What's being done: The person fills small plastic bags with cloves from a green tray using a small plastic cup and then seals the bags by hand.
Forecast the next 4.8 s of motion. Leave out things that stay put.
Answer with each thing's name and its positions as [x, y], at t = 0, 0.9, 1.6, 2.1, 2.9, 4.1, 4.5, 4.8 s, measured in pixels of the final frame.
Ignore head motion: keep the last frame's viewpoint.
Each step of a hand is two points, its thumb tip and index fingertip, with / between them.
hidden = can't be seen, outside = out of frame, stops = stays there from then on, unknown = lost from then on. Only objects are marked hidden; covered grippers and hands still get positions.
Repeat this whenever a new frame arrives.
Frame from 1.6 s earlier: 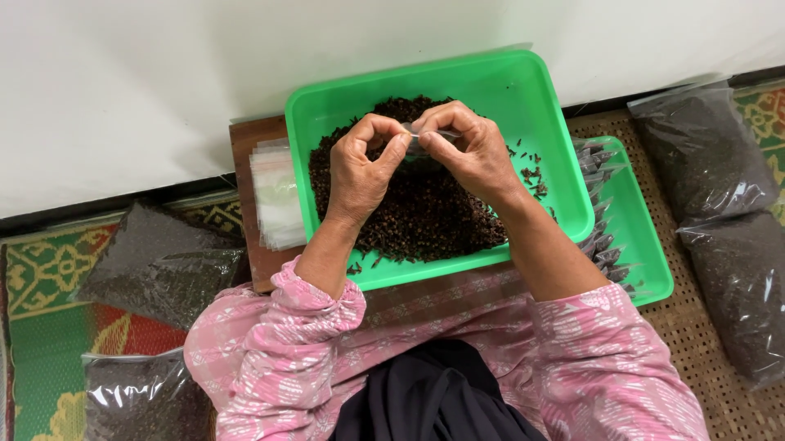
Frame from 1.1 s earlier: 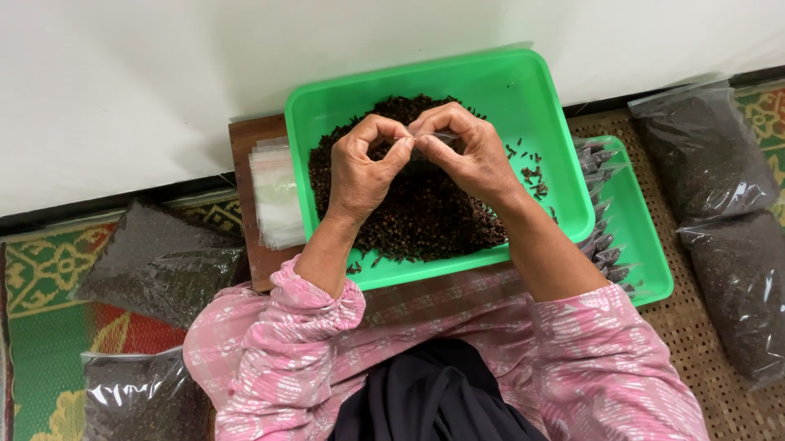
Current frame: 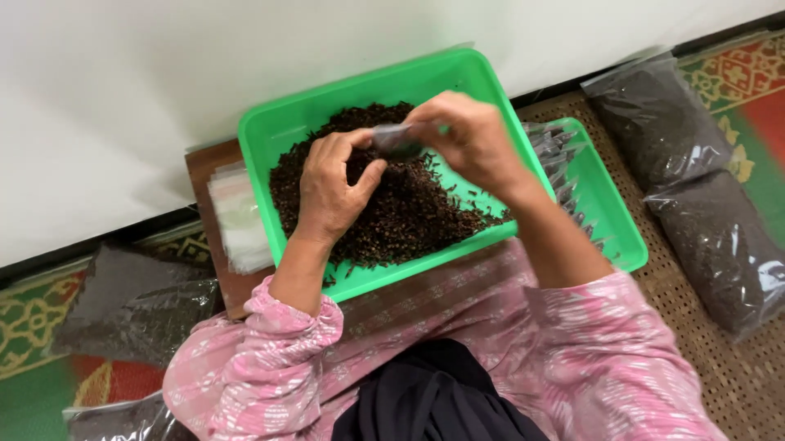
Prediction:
small plastic bag filled with cloves: [395, 140] [583, 163] hidden hidden hidden hidden hidden hidden
small clear zip bag: [240, 218] [240, 218] [240, 218] [240, 218] [246, 220] [365, 140] [361, 122] [356, 132]
left hand: [385, 161]/[372, 135] [387, 180]/[381, 157] [377, 159]/[390, 140] [228, 196]/[205, 208] [221, 212]/[225, 210] [357, 111]/[358, 119] [353, 123]/[341, 126] [369, 136]/[349, 143]
right hand: [411, 129]/[409, 124] [601, 160]/[597, 160] [563, 123]/[555, 117] [457, 186]/[436, 188] [455, 188]/[438, 190] [387, 122]/[379, 116] [381, 124]/[384, 121] [362, 139]/[372, 135]

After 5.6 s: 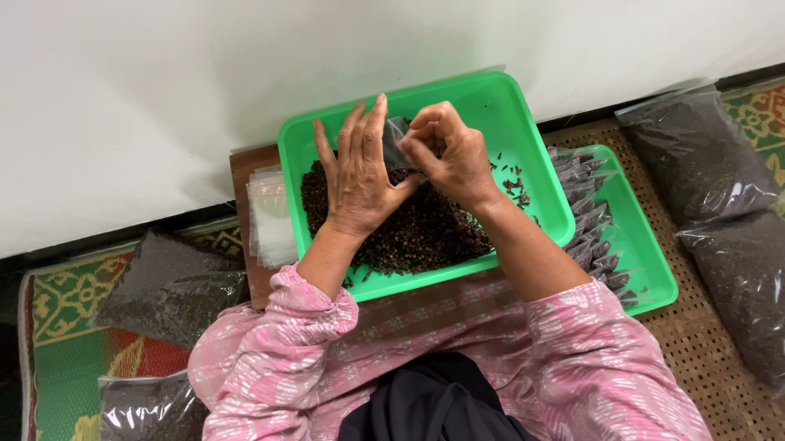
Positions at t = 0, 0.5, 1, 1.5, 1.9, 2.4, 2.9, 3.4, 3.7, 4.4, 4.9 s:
small clear zip bag: [396, 143] [392, 149] [386, 148] [388, 140] [386, 142] [387, 145] [386, 152] [387, 156] [385, 159] [389, 154] [395, 155]
handful of cloves: hidden hidden hidden hidden hidden hidden hidden hidden hidden [441, 161] [442, 115]
left hand: [417, 174]/[381, 99] [405, 159]/[388, 109] [390, 153]/[386, 117] [401, 155]/[385, 130] [390, 154]/[372, 106] [390, 171]/[379, 114] [385, 172]/[385, 128] [421, 158]/[389, 138] [425, 163]/[389, 142] [410, 153]/[381, 139] [410, 162]/[384, 146]
right hand: [408, 140]/[415, 128] [397, 149]/[396, 143] [396, 167]/[391, 160] [404, 145]/[411, 140] [402, 152]/[398, 147] [392, 169]/[386, 155] [384, 171]/[386, 160] [427, 132]/[423, 107] [414, 140]/[421, 118] [440, 126]/[431, 145] [478, 61]/[447, 76]

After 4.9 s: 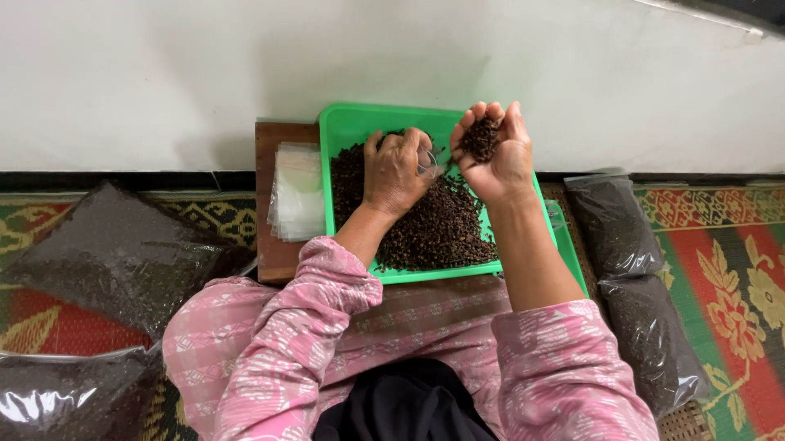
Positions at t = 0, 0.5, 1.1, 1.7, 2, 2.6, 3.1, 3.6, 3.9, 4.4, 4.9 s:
small clear zip bag: [426, 162] [426, 163] [427, 159] [426, 156] [420, 149] [453, 141] [467, 140] [434, 149] stops
handful of cloves: [480, 138] [459, 128] hidden hidden hidden hidden hidden hidden hidden hidden hidden
left hand: [436, 172]/[423, 151] [432, 166]/[422, 149] [440, 168]/[424, 143] [453, 159]/[428, 140] [438, 158]/[419, 131] [454, 182]/[444, 133] [451, 162]/[455, 151] [461, 181]/[427, 114] [447, 169]/[433, 135] [454, 164]/[441, 151] [452, 161]/[442, 144]
right hand: [521, 103]/[498, 107] [506, 86]/[474, 103] [503, 87]/[475, 111] [484, 170]/[476, 147] [424, 170]/[424, 155] [477, 129]/[478, 129] [496, 141]/[499, 132] [447, 153]/[449, 152] [438, 160]/[441, 155] [491, 209]/[489, 178] [457, 216]/[452, 193]

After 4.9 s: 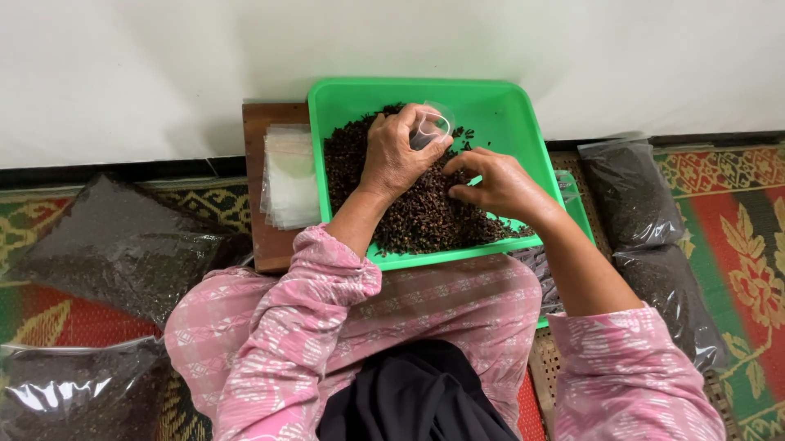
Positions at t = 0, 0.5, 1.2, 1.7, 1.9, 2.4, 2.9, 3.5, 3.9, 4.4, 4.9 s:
right hand: [454, 197]/[448, 173] [475, 124]/[467, 102] [490, 126]/[477, 113] [489, 171]/[471, 163] [536, 175]/[512, 152] [504, 229]/[495, 194] [454, 195]/[448, 169] [449, 126]/[439, 106] [477, 144]/[466, 131] [445, 206]/[437, 181] [470, 131]/[468, 118]

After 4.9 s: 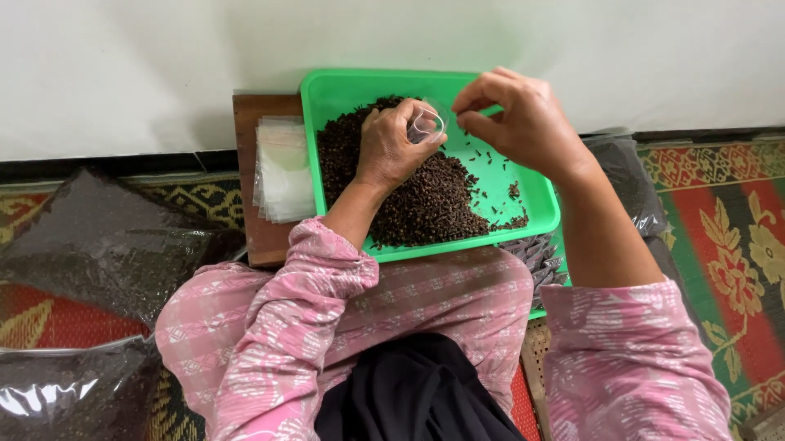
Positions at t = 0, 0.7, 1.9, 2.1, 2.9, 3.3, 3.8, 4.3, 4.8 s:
right hand: [464, 122]/[462, 108] [497, 199]/[488, 169] [458, 102]/[443, 83] [504, 116]/[484, 109] [540, 209]/[519, 212] [505, 229]/[466, 234] [451, 217]/[402, 227] [475, 163]/[463, 136] [464, 165]/[462, 159]

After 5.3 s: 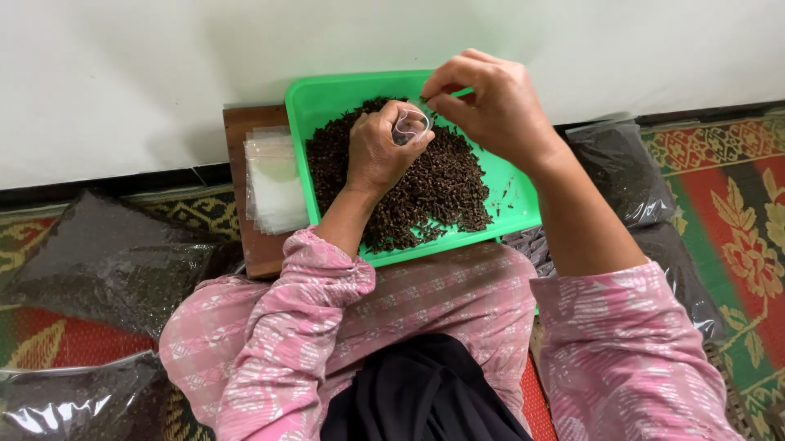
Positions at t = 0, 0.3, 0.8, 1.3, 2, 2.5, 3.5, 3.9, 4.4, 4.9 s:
right hand: [435, 102]/[429, 94] [471, 113]/[462, 102] [459, 190]/[452, 158] [457, 147]/[451, 138] [485, 133]/[473, 123] [451, 140]/[430, 134] [441, 172]/[442, 158] [444, 106]/[445, 97] [489, 176]/[480, 142] [455, 194]/[453, 157]

